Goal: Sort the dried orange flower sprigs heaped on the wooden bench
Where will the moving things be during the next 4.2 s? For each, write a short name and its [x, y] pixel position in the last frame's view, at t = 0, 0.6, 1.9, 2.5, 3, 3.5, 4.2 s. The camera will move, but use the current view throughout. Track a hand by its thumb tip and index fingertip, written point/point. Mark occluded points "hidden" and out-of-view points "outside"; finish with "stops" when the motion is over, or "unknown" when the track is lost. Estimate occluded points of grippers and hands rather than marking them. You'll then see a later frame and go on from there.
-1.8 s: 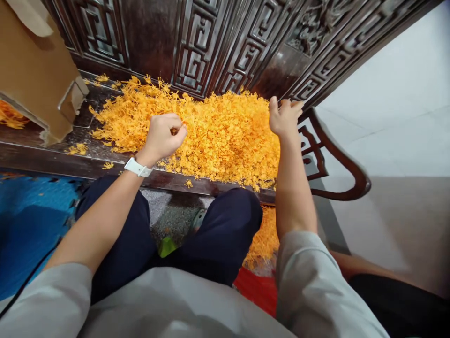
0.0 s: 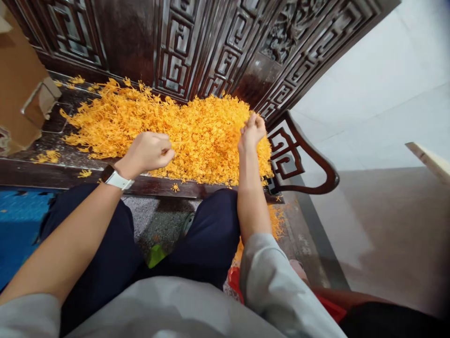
left hand: [172, 151]/[158, 158] [165, 116]/[165, 129] [173, 129]/[163, 138] [171, 124]/[154, 133] [184, 141]/[168, 147] [190, 134]/[174, 146] [183, 132]/[170, 146]
right hand: [248, 110]/[243, 117] [181, 130]/[182, 132] [174, 134]/[176, 127] [234, 114]/[233, 113] [256, 111]/[247, 117] [199, 116]/[201, 132] unknown

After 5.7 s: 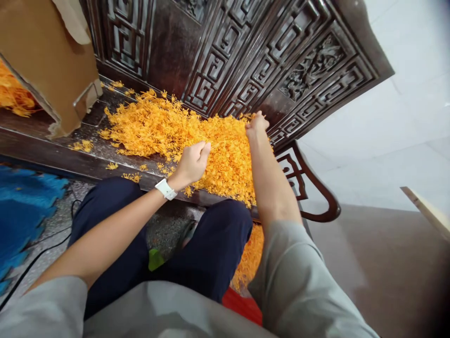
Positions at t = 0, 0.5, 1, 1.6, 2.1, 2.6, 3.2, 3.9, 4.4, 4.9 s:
bunch of thin orange flower stems: [250, 116] [252, 120] [220, 146] [220, 150] [274, 159] [223, 152] [240, 151] [252, 142] [219, 146] [240, 141]
left hand: [208, 139]/[197, 153] [208, 132]/[196, 141] [215, 152]/[211, 156] [223, 154]/[210, 154] [207, 128]/[204, 142] [226, 166]/[215, 166] [206, 129]/[201, 131] [203, 156]/[201, 148] [207, 145]/[203, 140] unknown
right hand: [251, 99]/[249, 112] [249, 120]/[252, 124] [216, 144]/[221, 141] [232, 144]/[228, 137] [272, 141]/[260, 149] [219, 150]/[217, 149] [241, 144]/[228, 151] [258, 135]/[242, 140] [214, 152]/[219, 148] [237, 135]/[232, 145]

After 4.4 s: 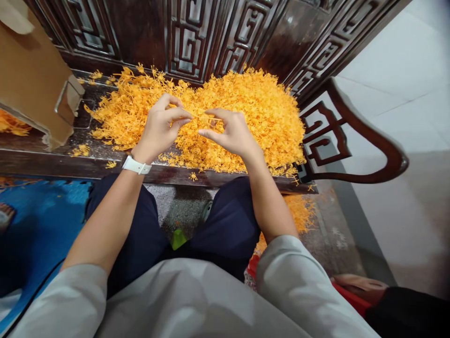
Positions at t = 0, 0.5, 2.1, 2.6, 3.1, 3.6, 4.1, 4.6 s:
bunch of thin orange flower stems: [210, 118] [238, 103] [253, 100] [272, 104] [275, 104] [261, 111] [277, 106] [262, 112]
right hand: [203, 128]/[210, 120] [232, 96]/[231, 112] [253, 82]/[241, 100] [278, 91]/[258, 101] [279, 89]/[258, 96] [278, 92]/[255, 99] [308, 86]/[287, 105] [276, 84]/[260, 101]

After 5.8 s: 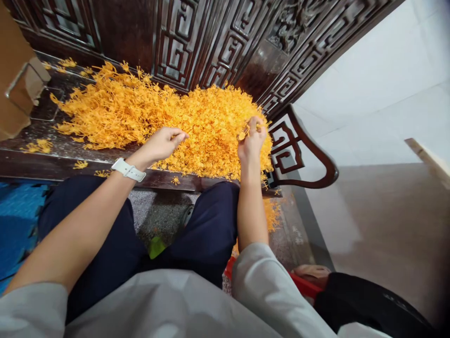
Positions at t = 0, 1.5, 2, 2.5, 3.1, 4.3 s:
bunch of thin orange flower stems: [250, 130] [238, 123] [217, 125] [251, 133] [210, 138] [263, 130]
left hand: [190, 139]/[189, 140] [157, 89]/[158, 110] [183, 126]/[175, 132] [163, 119]/[160, 118] [201, 142]/[194, 142] [198, 157]/[186, 162]
right hand: [259, 111]/[247, 120] [236, 109]/[229, 120] [209, 116]/[207, 128] [257, 108]/[245, 120] [216, 105]/[213, 123] [256, 124]/[262, 130]

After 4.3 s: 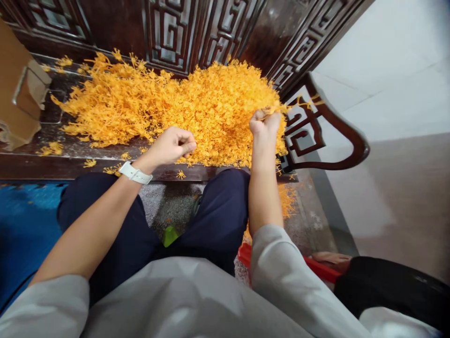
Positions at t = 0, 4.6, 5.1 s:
bunch of thin orange flower stems: [274, 110] [204, 118] [233, 109]
left hand: [200, 147]/[189, 153] [211, 129]/[201, 137] [193, 125]/[189, 109]
right hand: [265, 103]/[272, 110] [213, 88]/[212, 111] [236, 82]/[235, 107]

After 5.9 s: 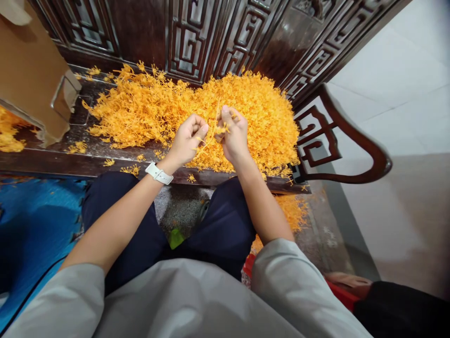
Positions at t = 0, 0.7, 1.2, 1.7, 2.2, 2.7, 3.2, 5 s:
tangled heap of orange flower sprigs: [138, 107] [138, 107] [138, 107] [138, 107] [138, 107] [138, 107] [138, 107] [159, 114]
left hand: [211, 123]/[206, 130] [195, 181]/[188, 178] [190, 160]/[187, 159] [159, 161]/[148, 158] [172, 162]/[164, 161] [186, 148]/[183, 142] [184, 151]/[179, 143] [168, 116]/[161, 75]

